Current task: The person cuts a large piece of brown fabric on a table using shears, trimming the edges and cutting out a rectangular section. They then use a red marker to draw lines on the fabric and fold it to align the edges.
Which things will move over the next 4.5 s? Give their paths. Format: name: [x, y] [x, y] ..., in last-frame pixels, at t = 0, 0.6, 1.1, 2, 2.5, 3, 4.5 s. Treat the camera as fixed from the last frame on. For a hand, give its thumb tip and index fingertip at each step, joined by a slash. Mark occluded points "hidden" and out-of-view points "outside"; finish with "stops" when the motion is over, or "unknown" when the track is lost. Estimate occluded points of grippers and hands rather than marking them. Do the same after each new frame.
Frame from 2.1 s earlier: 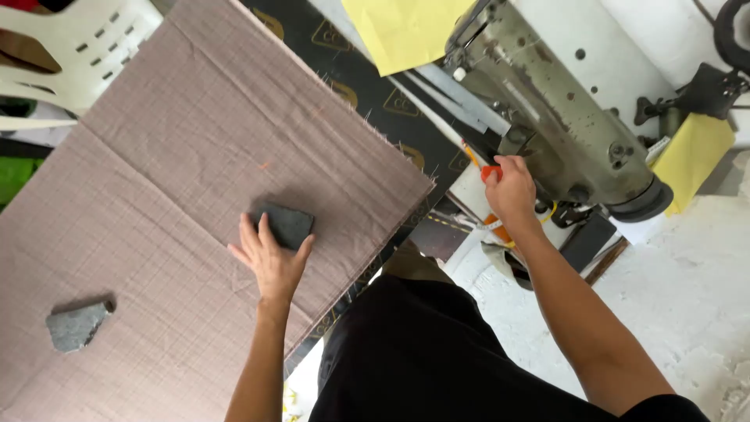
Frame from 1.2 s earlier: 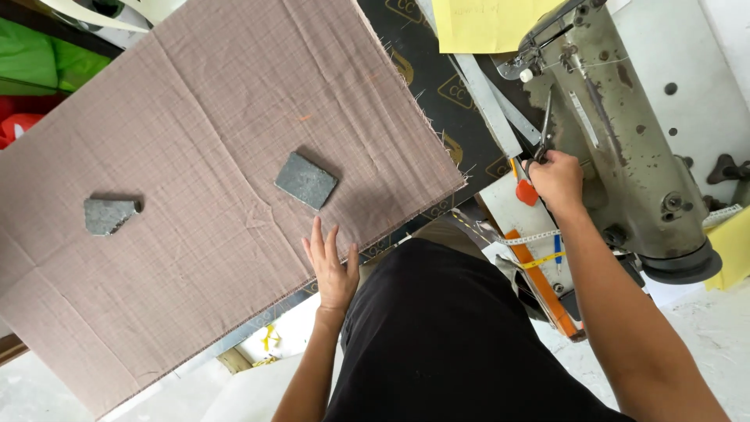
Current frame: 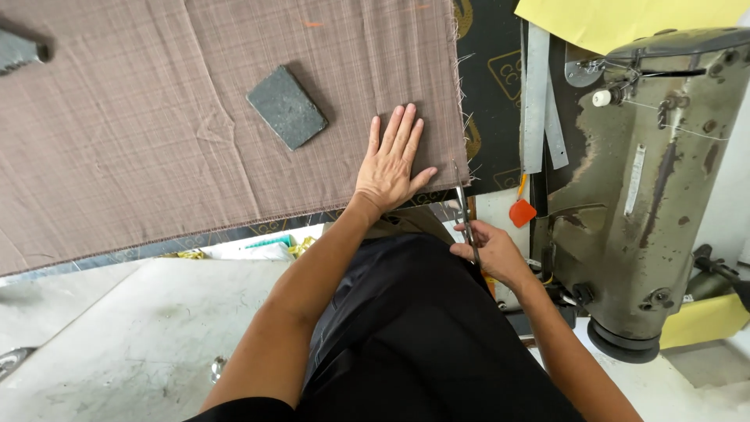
metal tailor's shears: [465, 216] [466, 213] [461, 202] [461, 187] [461, 182] [455, 167] [441, 105]
large brown checked fabric: [223, 117] [223, 117] [225, 125] [217, 120] [207, 112] [206, 113] [155, 74]
right hand: [451, 250]/[456, 228] [451, 248]/[461, 240] [443, 235]/[456, 225] [441, 215]/[455, 206] [441, 215]/[454, 210] [435, 197]/[448, 196] [415, 131]/[430, 136]

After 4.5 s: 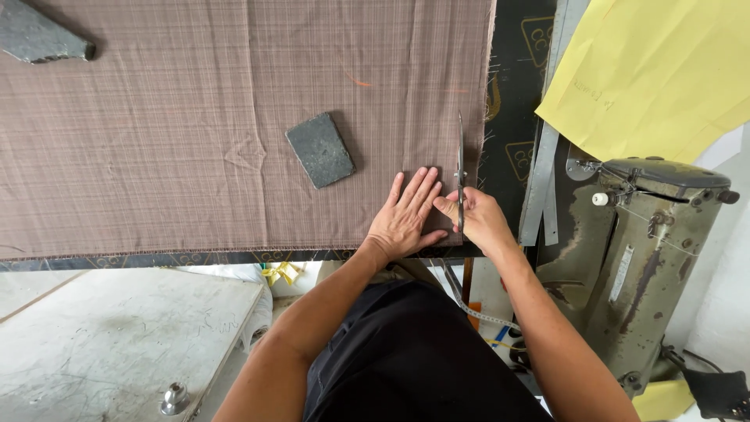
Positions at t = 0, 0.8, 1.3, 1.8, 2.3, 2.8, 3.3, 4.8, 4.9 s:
metal tailor's shears: [461, 176] [461, 162] [459, 159] [475, 215] [476, 273] [503, 269] [493, 240] [488, 226] [487, 227]
rectangular dark stone weight: [320, 150] [320, 150] [320, 150] [320, 150] [351, 155] [400, 150] stops
large brown checked fabric: [246, 123] [242, 117] [240, 135] [127, 212] [127, 212] [127, 212] [249, 255] [291, 269] [292, 269]
left hand: [446, 235]/[440, 182] [445, 236]/[441, 182] [446, 238]/[440, 185] [419, 218]/[415, 175] [362, 188]/[351, 134] [423, 222]/[418, 201] [440, 234]/[458, 233] [454, 233]/[446, 251] [454, 234]/[455, 246]
right hand: [436, 195]/[445, 200] [440, 184]/[447, 190] [439, 180]/[446, 187] [463, 242]/[471, 250] [458, 301]/[468, 293] [491, 307]/[507, 295] [506, 274]/[522, 264] [511, 258]/[500, 231] [510, 259]/[504, 240]

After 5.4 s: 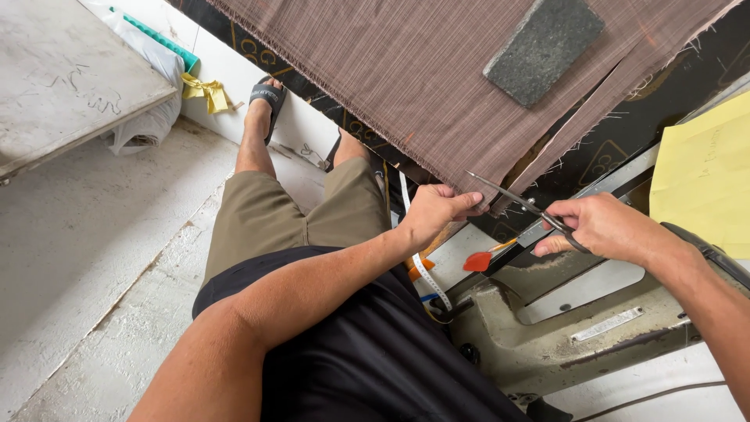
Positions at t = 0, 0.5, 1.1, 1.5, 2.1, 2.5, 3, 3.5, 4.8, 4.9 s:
metal tailor's shears: [529, 206] [510, 199] [494, 192] [475, 184] [455, 174] [438, 160] [413, 144] [394, 126] [340, 78] [336, 76]
large brown checked fabric: [457, 70] [432, 61] [410, 42] [404, 28] [404, 16] outside outside outside outside outside
left hand: [482, 196]/[471, 207] [481, 201]/[483, 204] [481, 203]/[484, 202] [480, 203]/[484, 203] [483, 203]/[477, 210] [475, 205]/[472, 215] [489, 203]/[492, 214] stops
right hand: [534, 252]/[550, 240] [513, 244]/[527, 229] [494, 236]/[502, 217] [471, 233]/[486, 212] [451, 225]/[469, 206] [432, 210]/[450, 192] [410, 196]/[426, 180] [384, 179]/[405, 165] [331, 133]/[360, 127] [324, 130]/[356, 125]

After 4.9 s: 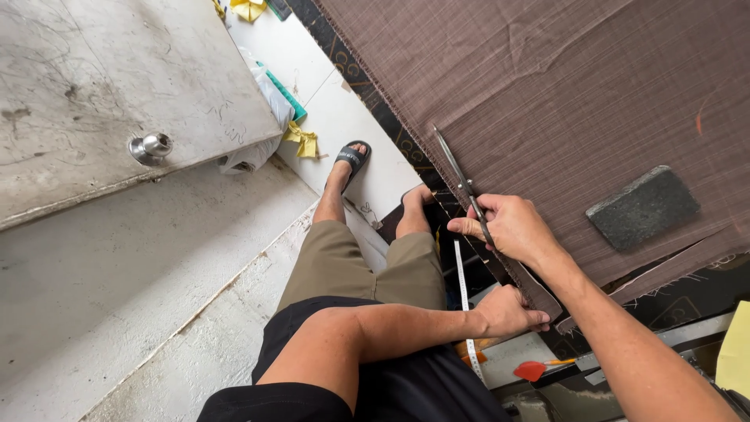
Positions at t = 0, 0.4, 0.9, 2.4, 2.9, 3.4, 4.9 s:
metal tailor's shears: [468, 189] [457, 170] [454, 166] [423, 114] [408, 89] [395, 67] [371, 23]
large brown checked fabric: [562, 123] [561, 116] [568, 63] [528, 5] outside outside outside
left hand: [550, 318]/[549, 325] [548, 319]/[546, 328] [425, 168]/[415, 138] [407, 132]/[405, 131] [404, 134]/[404, 134] [403, 128]/[398, 127] outside
right hand: [447, 226]/[469, 227] [438, 206]/[470, 210] [443, 204]/[452, 202] [410, 156]/[423, 152] [395, 129]/[410, 129] [380, 105]/[396, 109] [355, 69]/[378, 68]

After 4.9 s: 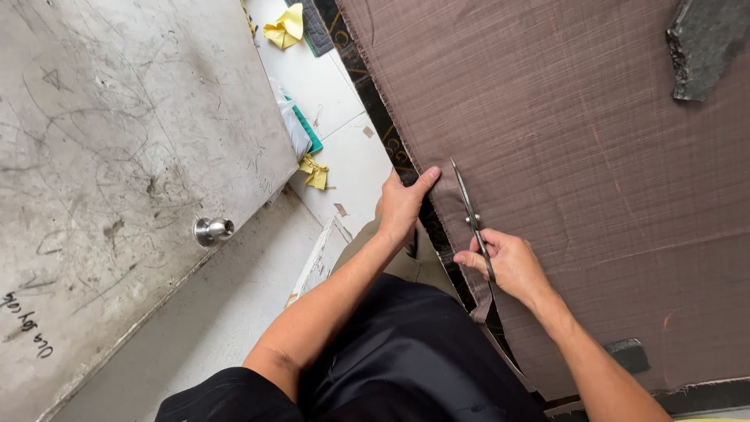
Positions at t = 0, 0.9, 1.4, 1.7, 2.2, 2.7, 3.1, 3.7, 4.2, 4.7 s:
metal tailor's shears: [472, 219] [463, 189] [457, 182] [457, 175] [448, 155] [440, 138] [437, 127] [428, 97] [424, 95] [418, 56]
large brown checked fabric: [580, 188] [575, 155] [579, 141] [575, 135] [577, 120] [573, 90] [573, 88] [570, 81] [573, 70] [569, 64]
left hand: [439, 167]/[419, 161] [407, 118]/[402, 118] [411, 120]/[404, 106] [408, 121]/[403, 112] [408, 121]/[402, 115] [400, 90]/[393, 85] [398, 89]/[389, 80] [398, 91]/[389, 81] [397, 85]/[390, 82] [390, 73]/[385, 73]
right hand: [456, 259]/[471, 256] [446, 233]/[461, 225] [441, 222]/[452, 218] [440, 216]/[449, 207] [431, 195]/[445, 192] [421, 181]/[434, 172] [416, 169]/[429, 163] [408, 143]/[424, 139] [406, 138]/[418, 140] [403, 104]/[417, 98]

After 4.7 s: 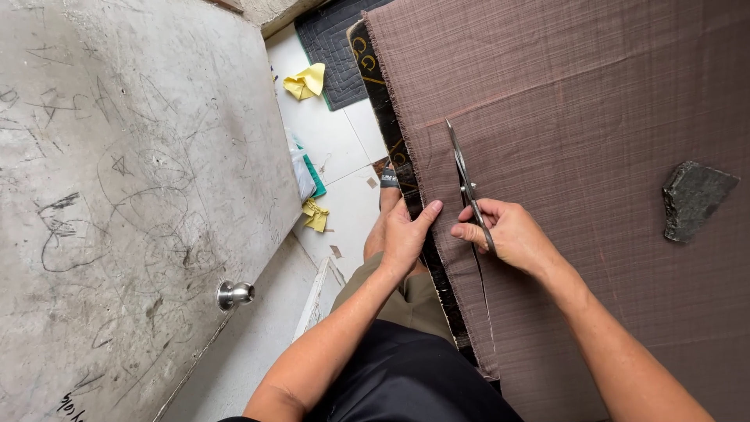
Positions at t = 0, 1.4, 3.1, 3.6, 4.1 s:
large brown checked fabric: [586, 205] [602, 210] [522, 102] [519, 80] [578, 110]
left hand: [441, 199]/[433, 193] [483, 341]/[488, 340] [399, 42]/outside [425, 30]/[403, 19] [418, 44]/outside
right hand: [453, 230]/[461, 220] [490, 338]/[480, 337] unknown

